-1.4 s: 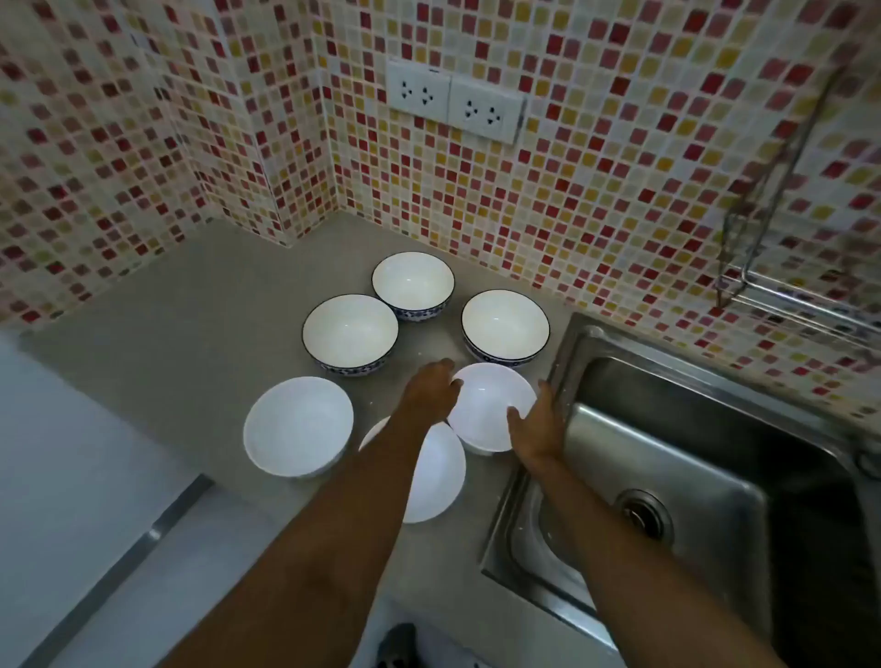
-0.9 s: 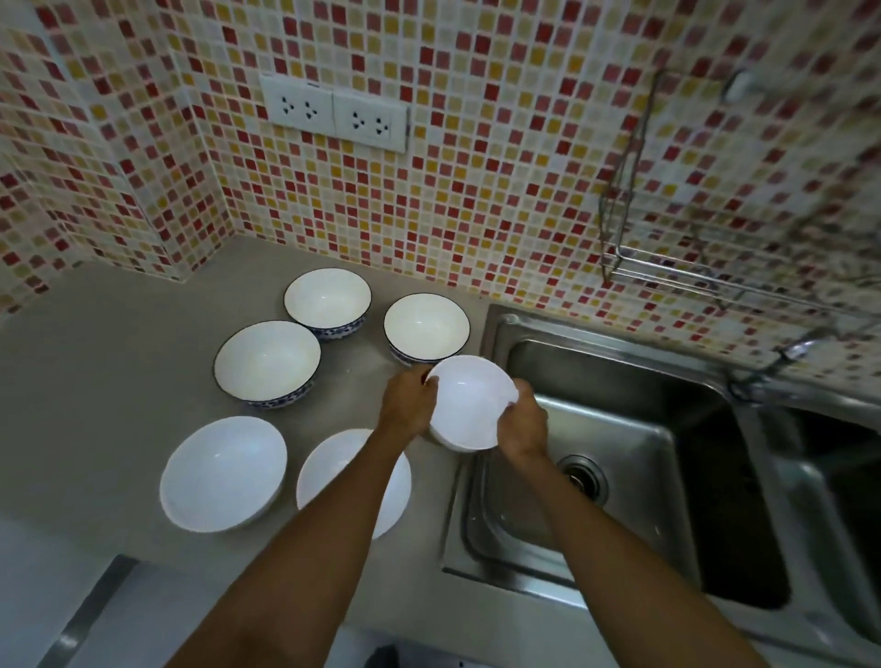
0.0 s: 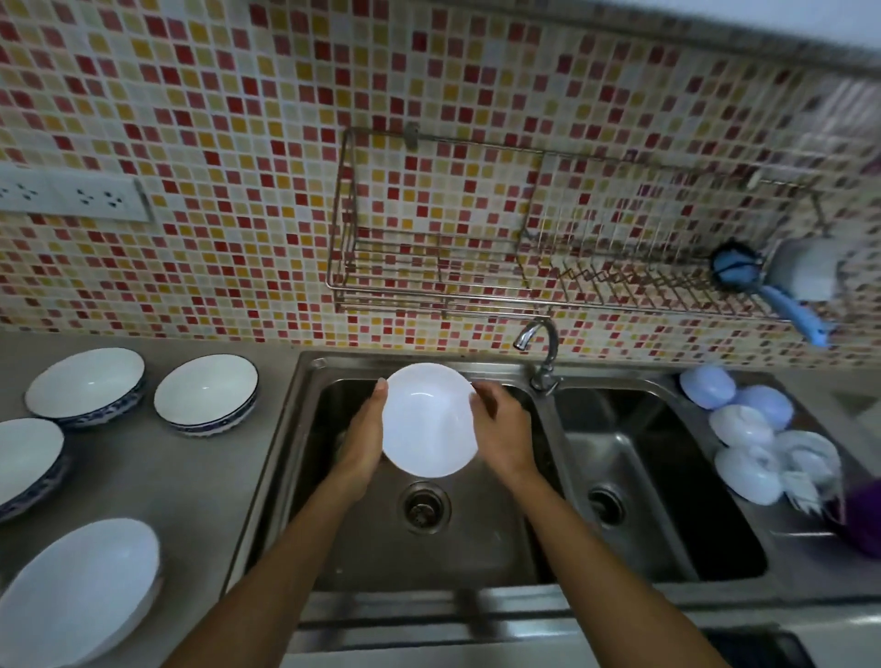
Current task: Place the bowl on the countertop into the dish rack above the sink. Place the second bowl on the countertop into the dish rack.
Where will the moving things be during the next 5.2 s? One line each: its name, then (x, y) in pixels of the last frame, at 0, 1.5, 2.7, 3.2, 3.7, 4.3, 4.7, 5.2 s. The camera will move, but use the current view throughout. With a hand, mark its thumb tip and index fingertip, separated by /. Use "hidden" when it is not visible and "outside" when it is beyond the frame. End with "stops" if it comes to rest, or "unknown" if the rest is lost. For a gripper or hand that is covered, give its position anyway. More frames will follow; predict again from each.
white bowl with cartoon print: (429, 420) (484, 271) stops
white bowl with cartoon print: (76, 595) (76, 595) (76, 595) (76, 595) (76, 595) (93, 584) (179, 494) (346, 404)
left hand: (388, 377)/(401, 384) (508, 285)/(509, 241) (501, 281)/(501, 247) (499, 284)/(492, 257) (218, 447)/(169, 420) (49, 569)/(49, 527) (150, 466)/(160, 467) (307, 341)/(320, 357)
right hand: (474, 395)/(471, 384) (538, 280)/(547, 266) (530, 294)/(539, 278) (537, 303)/(541, 283) (324, 457)/(333, 417) (159, 548)/(172, 534) (250, 472)/(255, 465) (395, 394)/(399, 383)

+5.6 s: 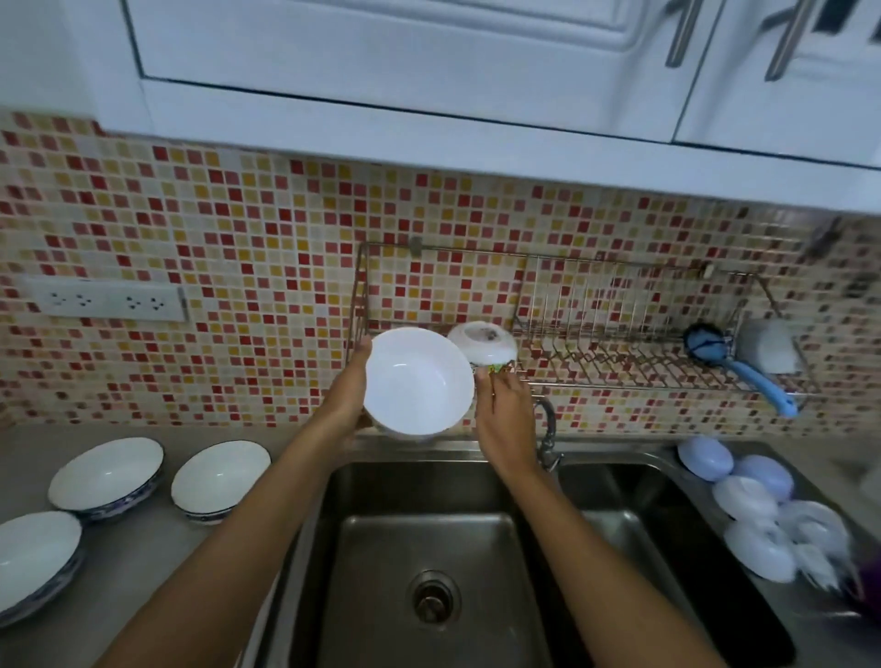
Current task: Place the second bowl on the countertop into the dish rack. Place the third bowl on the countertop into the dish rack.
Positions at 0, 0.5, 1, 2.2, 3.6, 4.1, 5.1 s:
white bowl with cartoon print: (417, 381) (432, 323) (406, 333) (402, 347) hidden hidden (396, 348)
white bowl with cartoon print: outside outside outside outside outside outside (423, 488)
left hand: (373, 339)/(385, 352) (429, 294)/(402, 277) (432, 362)/(424, 311) (418, 360)/(409, 338) outside outside (382, 455)/(391, 454)
right hand: (481, 374)/(473, 374) (481, 388)/(505, 355) (475, 397)/(502, 360) (473, 398)/(499, 360) outside outside/(69, 666) (448, 512)/(449, 503)

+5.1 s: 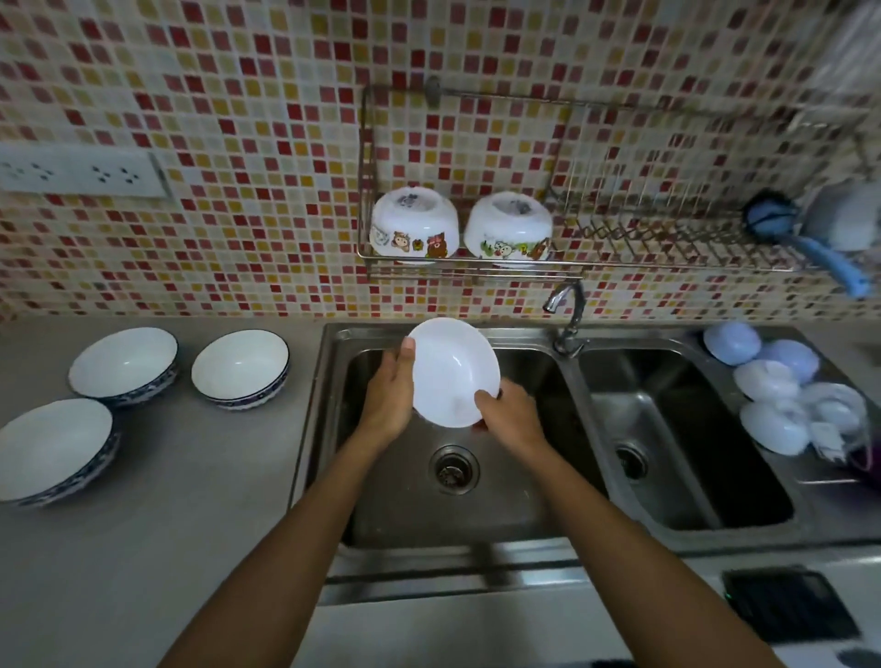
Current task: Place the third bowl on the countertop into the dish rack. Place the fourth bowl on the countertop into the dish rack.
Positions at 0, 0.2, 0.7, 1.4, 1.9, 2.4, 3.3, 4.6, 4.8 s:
white bowl with cartoon print: (452, 372) (474, 346) (493, 198) (519, 184) (517, 216) (515, 223) stops
left hand: (409, 339)/(417, 339) (427, 308)/(444, 312) (457, 160)/(458, 152) (538, 209)/(527, 145) (531, 252)/(542, 191) (534, 224)/(533, 187) (457, 216)/(453, 204) (213, 373)/(192, 368) (207, 375)/(193, 374)
right hand: (479, 395)/(478, 386) (510, 361)/(505, 352) (619, 215)/(585, 236) (575, 251)/(578, 234) (576, 249)/(579, 231) (574, 251)/(578, 232) (575, 250)/(578, 234) (274, 389)/(295, 344) (260, 372)/(290, 343)

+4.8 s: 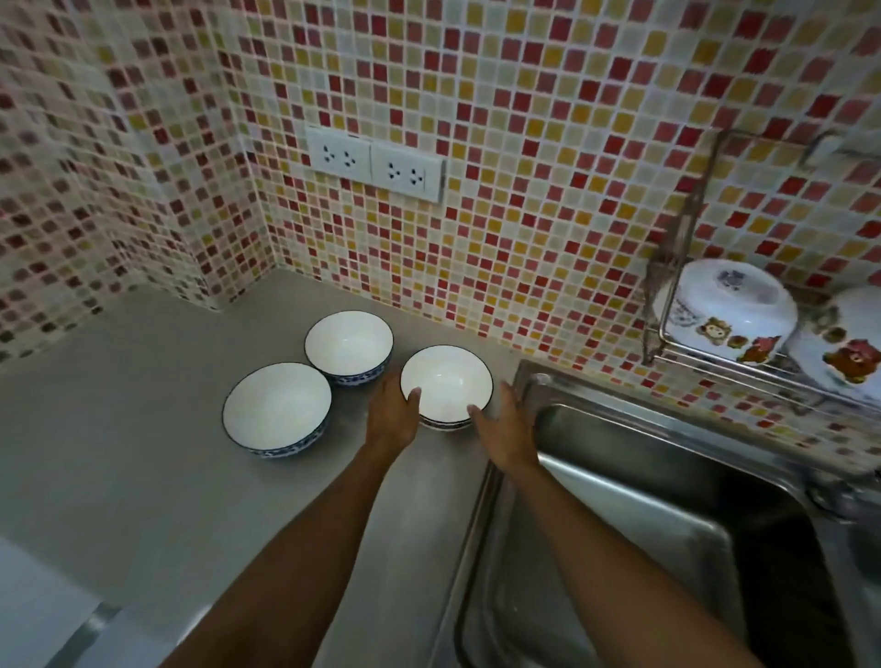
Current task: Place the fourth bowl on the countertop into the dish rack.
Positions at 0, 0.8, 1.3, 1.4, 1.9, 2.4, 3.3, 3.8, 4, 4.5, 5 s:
blue-patterned ceramic bowl: (446, 386) (461, 402) (552, 439) (573, 447) (669, 468) (802, 364) (787, 264) (720, 281) (715, 283) (699, 294) (689, 297)
left hand: (419, 390)/(402, 381) (420, 410)/(423, 389) (524, 439)/(506, 413) (554, 445)/(529, 420) (649, 434)/(654, 429) (832, 329)/(810, 310) (847, 348)/outside (783, 360)/(828, 258) (785, 362)/(824, 259) (769, 369)/(806, 276) (749, 362)/(792, 291)
right hand: (468, 407)/(499, 382) (491, 434)/(500, 420) (596, 490)/(599, 462) (621, 501)/(621, 473) (746, 527)/(739, 485) outside outside outside outside outside outside

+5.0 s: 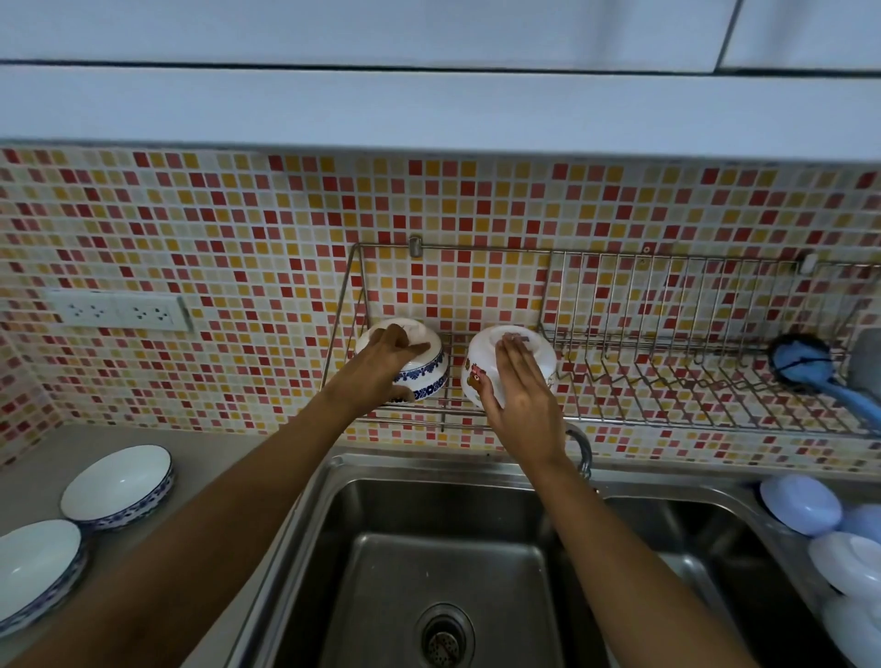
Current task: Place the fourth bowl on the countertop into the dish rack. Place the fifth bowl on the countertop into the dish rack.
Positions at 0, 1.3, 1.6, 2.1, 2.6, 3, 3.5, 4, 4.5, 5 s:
blue-patterned ceramic bowl: (34, 573) (34, 573) (34, 573) (34, 573) (34, 577) (91, 571) (312, 548) (413, 518) (455, 385) (489, 285)
left hand: (410, 399)/(422, 341) (377, 451)/(369, 402) (232, 536)/(218, 486) outside outside outside/(37, 587) (257, 537)/(270, 534) (356, 493)/(378, 491) (404, 360)/(402, 355) (505, 322)/(474, 268)
right hand: (486, 381)/(506, 346) (451, 465)/(484, 416) (332, 574)/(343, 517) (34, 575)/(100, 551) (42, 599)/(63, 580) (108, 605)/(120, 578) (339, 595)/(341, 569) (458, 528)/(462, 517) (532, 398)/(564, 366) (531, 402)/(566, 380)

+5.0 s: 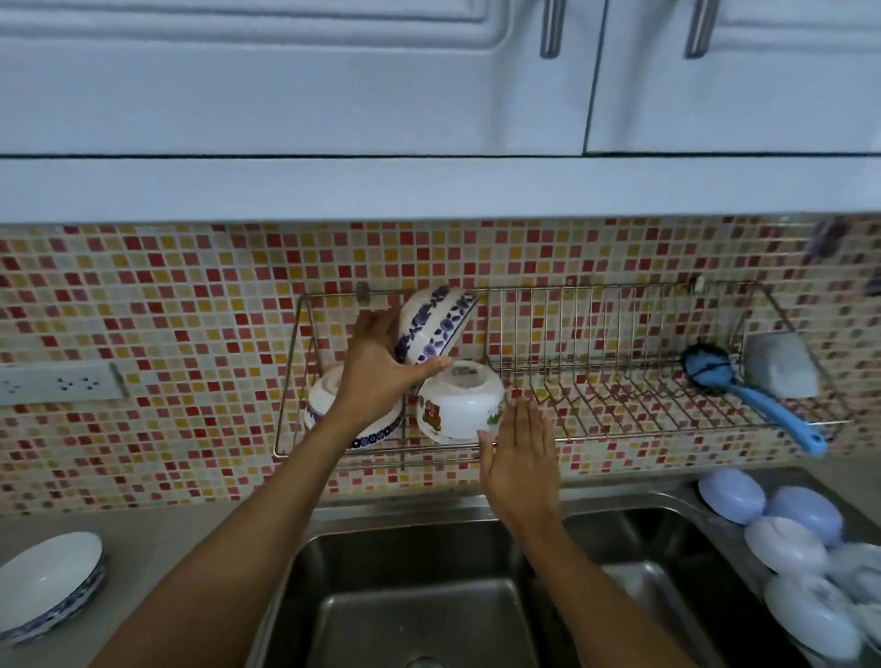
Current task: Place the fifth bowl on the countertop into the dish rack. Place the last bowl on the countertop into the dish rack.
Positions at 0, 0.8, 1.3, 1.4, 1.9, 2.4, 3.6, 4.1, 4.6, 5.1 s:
blue-patterned ceramic bowl: (434, 325) (460, 395) (456, 396) (456, 397) (465, 396) (455, 398) stops
blue-patterned ceramic bowl: (45, 585) (45, 585) (45, 585) (45, 585) (45, 585) (45, 585) (45, 585) (45, 585) (58, 588) (159, 594)
left hand: (451, 359)/(418, 311) (460, 438)/(463, 363) (455, 440)/(464, 371) (457, 441)/(464, 373) (460, 408)/(446, 365) (379, 417)/(365, 383) (69, 552)/(65, 517) outside outside (94, 599)/(120, 600)
right hand: (484, 431)/(514, 407) (498, 439)/(512, 414) (498, 439)/(511, 418) (499, 439)/(511, 419) (491, 413)/(513, 386) (463, 410)/(480, 374) (157, 583)/(187, 529) (25, 592)/(112, 554) (65, 594)/(99, 586) (173, 613)/(194, 592)

